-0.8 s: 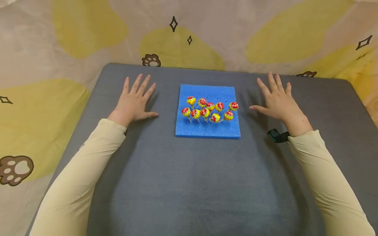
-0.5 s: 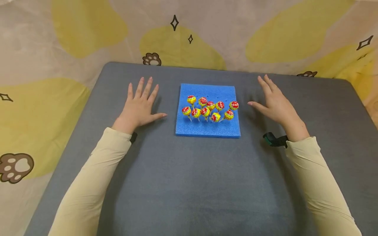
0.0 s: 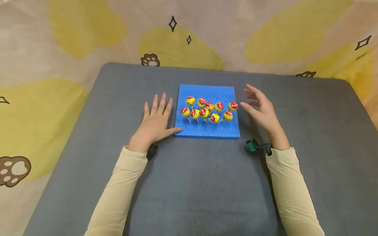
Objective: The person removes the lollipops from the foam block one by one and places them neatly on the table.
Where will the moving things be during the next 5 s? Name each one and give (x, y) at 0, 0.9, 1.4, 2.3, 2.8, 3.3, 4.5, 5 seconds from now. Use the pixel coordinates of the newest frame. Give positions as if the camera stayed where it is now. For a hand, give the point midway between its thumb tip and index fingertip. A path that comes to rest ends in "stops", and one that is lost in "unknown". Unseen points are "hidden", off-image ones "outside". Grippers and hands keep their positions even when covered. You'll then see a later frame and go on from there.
yellow and red lollipop: (233, 106) (233, 106) (233, 107) (233, 106) (232, 106) (234, 106) (248, 103) (247, 103)
left hand: (174, 114) (181, 120) unknown
right hand: (243, 95) (232, 106) (233, 107) (233, 106) (232, 106) (231, 107) (250, 100) (246, 100)

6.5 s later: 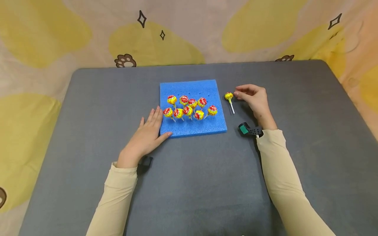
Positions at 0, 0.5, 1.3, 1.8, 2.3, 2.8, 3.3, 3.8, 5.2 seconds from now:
yellow and red lollipop: (213, 111) (213, 111) (211, 109) (211, 107) (211, 108) (211, 109) (212, 108) (214, 105) (245, 87)
right hand: (233, 91) (217, 104) (211, 108) (211, 106) (211, 107) (209, 108) (209, 110) (211, 105) (244, 86)

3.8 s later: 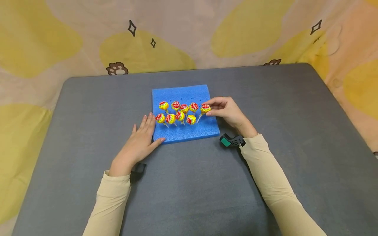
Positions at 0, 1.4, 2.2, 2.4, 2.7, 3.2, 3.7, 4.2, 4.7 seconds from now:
yellow and red lollipop: (206, 109) (234, 91) (230, 99) stops
right hand: (203, 109) (233, 90) (229, 95) (228, 96) (227, 97) (230, 97) (233, 92) (204, 100) (194, 107)

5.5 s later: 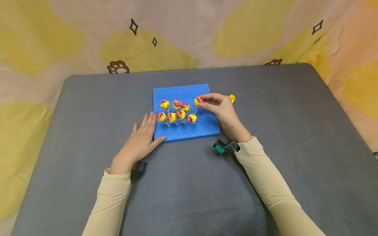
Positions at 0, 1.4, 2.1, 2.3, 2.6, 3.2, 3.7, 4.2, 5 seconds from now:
yellow and red lollipop: (198, 102) (220, 90) (233, 85) (236, 85) (242, 84) (248, 87) (244, 95) (241, 98) (239, 99)
right hand: (197, 101) (221, 88) (235, 83) (237, 82) (244, 82) (250, 83) (245, 92) (240, 94) (240, 95)

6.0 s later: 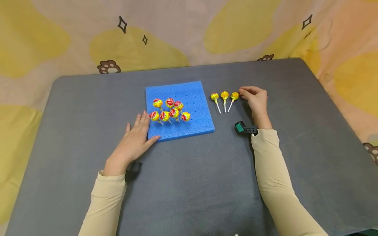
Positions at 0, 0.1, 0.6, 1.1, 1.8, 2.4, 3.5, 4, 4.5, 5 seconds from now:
yellow and red lollipop: (185, 117) (185, 117) (185, 117) (185, 117) (185, 117) (186, 116) (185, 116) (186, 115) (188, 112) (190, 110)
right hand: (238, 88) (239, 87) (233, 83) (207, 91) (192, 104) (186, 114) (183, 116) (185, 115) (186, 113) (188, 110)

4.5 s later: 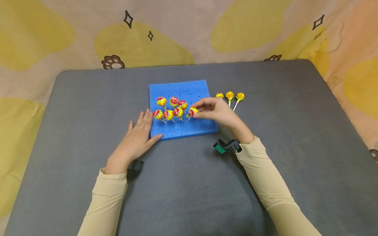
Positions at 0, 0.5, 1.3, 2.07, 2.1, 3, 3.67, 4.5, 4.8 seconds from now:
yellow and red lollipop: (193, 112) (194, 110) (206, 101) (219, 94) (220, 93) (238, 85) (245, 89) (247, 97) (247, 96)
right hand: (191, 112) (192, 110) (205, 101) (218, 93) (219, 93) (238, 83) (246, 86) (248, 93) (247, 92)

